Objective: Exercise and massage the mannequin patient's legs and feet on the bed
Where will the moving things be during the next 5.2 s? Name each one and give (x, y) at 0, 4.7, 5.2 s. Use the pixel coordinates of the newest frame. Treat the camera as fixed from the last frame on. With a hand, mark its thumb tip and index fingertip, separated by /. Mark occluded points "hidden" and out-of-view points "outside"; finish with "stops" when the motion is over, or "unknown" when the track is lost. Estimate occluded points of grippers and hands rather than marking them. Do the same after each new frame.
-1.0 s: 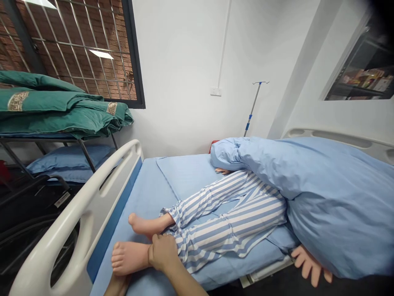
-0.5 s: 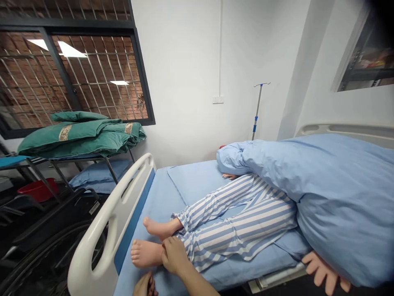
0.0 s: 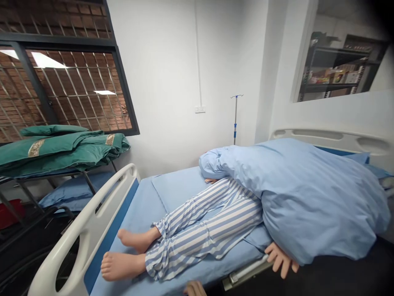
right hand: (116, 277)/(115, 287) (155, 268)/(155, 259) (144, 274)/(143, 258)

